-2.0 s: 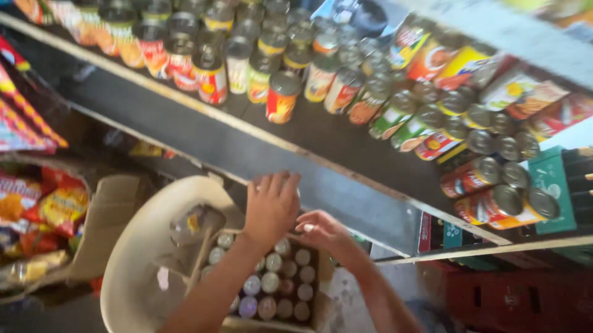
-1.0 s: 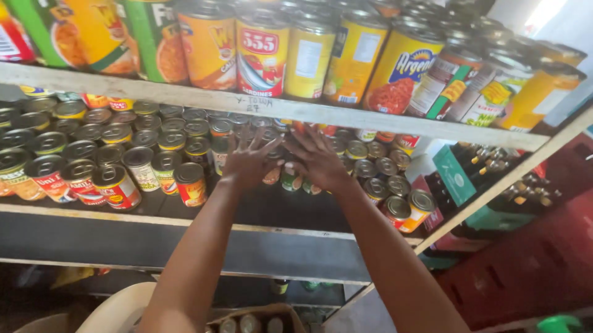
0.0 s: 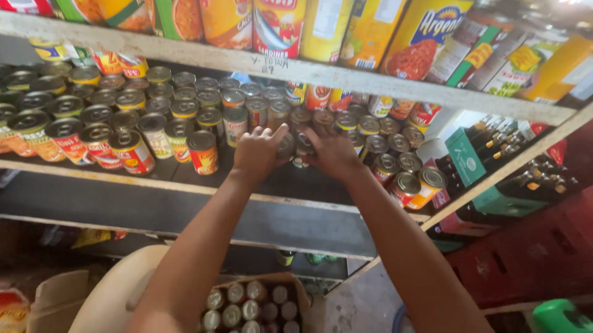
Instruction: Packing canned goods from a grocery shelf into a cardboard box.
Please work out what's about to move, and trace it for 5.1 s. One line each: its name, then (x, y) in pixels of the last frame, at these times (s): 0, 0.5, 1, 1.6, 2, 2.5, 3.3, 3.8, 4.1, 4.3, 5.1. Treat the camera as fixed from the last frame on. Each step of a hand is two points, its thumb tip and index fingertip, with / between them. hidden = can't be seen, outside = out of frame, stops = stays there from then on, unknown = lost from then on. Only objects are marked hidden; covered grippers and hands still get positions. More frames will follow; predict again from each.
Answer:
green and orange can: (322, 153) (333, 164) (311, 251) (281, 321) (276, 302) (279, 301) outside (292, 304) (295, 287) (295, 291) (296, 296)
green and orange can: (304, 149) (309, 166) (292, 232) (255, 296) (247, 283) (234, 272) stops
brown-labelled silver-top can: (283, 146) (288, 183) (252, 249) (246, 332) outside (267, 321) (257, 305) hidden hidden hidden hidden
white and red can: hidden hidden hidden hidden hidden hidden hidden outside outside outside (287, 319)
left hand: (289, 159)/(285, 126) (289, 200)/(289, 166) (258, 260)/(242, 232) outside/(231, 313) outside outside/(255, 308) (263, 312)/(244, 291) outside outside outside (287, 322)/(287, 315)
right hand: (303, 161)/(302, 128) (311, 179)/(315, 147) (308, 244)/(319, 211) (276, 309)/(267, 286) (268, 293)/(259, 272) (278, 294)/(273, 263) (311, 316)/(310, 326) (294, 290)/(285, 301) (293, 271)/(287, 280) (298, 271)/(288, 281) (317, 305)/(313, 309)

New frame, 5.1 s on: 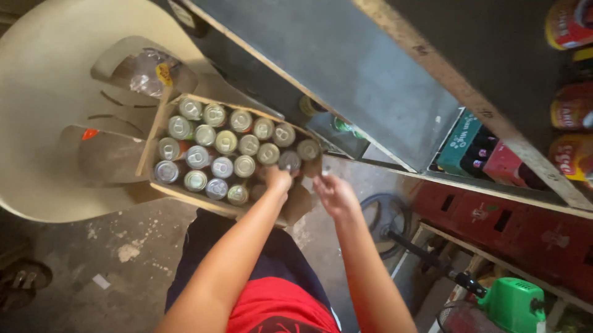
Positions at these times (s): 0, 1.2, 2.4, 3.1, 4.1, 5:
white and red can: (288, 164) hidden hidden hidden hidden (299, 174)
dark can with silver lid: hidden outside outside outside (302, 178) (278, 183)
red sardine can: (573, 106) (573, 106) (556, 123) (570, 126) (546, 106) (343, 228)
red and yellow 555 can: (572, 156) (572, 156) (586, 177) outside (520, 180) (349, 265)
left hand: (287, 167)/(289, 161) outside outside outside (314, 195)/(297, 147) (284, 193)/(277, 164)
right hand: (328, 175)/(321, 175) outside outside outside (552, 181)/outside (344, 244)/(351, 219)

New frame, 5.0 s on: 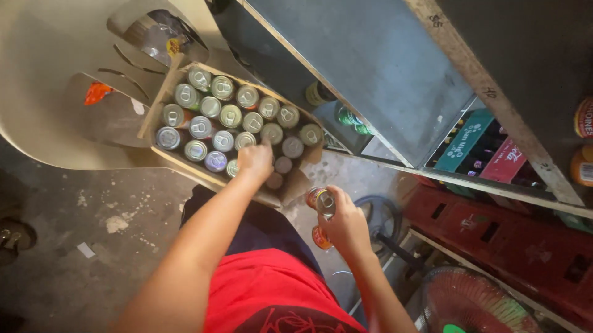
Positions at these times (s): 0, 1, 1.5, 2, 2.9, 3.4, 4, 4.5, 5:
red sardine can: (322, 201) (271, 168) (271, 170) (271, 170) hidden hidden hidden hidden hidden
red and yellow 555 can: (322, 236) (222, 200) (308, 204) (284, 204) (280, 171) (314, 215) hidden hidden hidden
left hand: (268, 166)/(264, 136) (223, 194)/(209, 185) (258, 181)/(250, 160) (250, 179)/(253, 151) (269, 163)/(268, 136) (368, 147)/(377, 128) outside outside outside
right hand: (320, 212)/(329, 188) (278, 171)/(270, 158) (311, 178)/(303, 187) (292, 209)/(293, 194) (266, 186)/(276, 168) (378, 176)/(383, 164) outside outside outside

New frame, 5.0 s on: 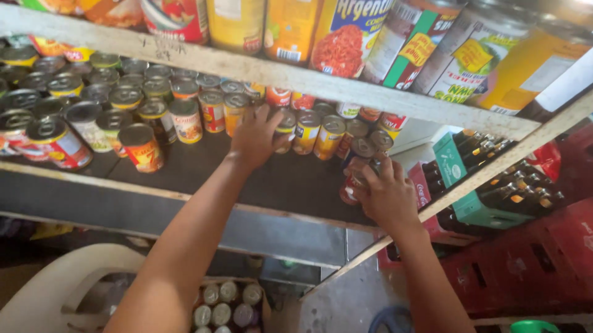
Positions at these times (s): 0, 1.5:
yellow-labelled can: (283, 130) (149, 305)
red and orange can pair: (358, 183) (321, 198)
left hand: (288, 138)/(280, 112) (152, 317)/(115, 294)
right hand: (354, 190)/(361, 167) (317, 200)/(329, 166)

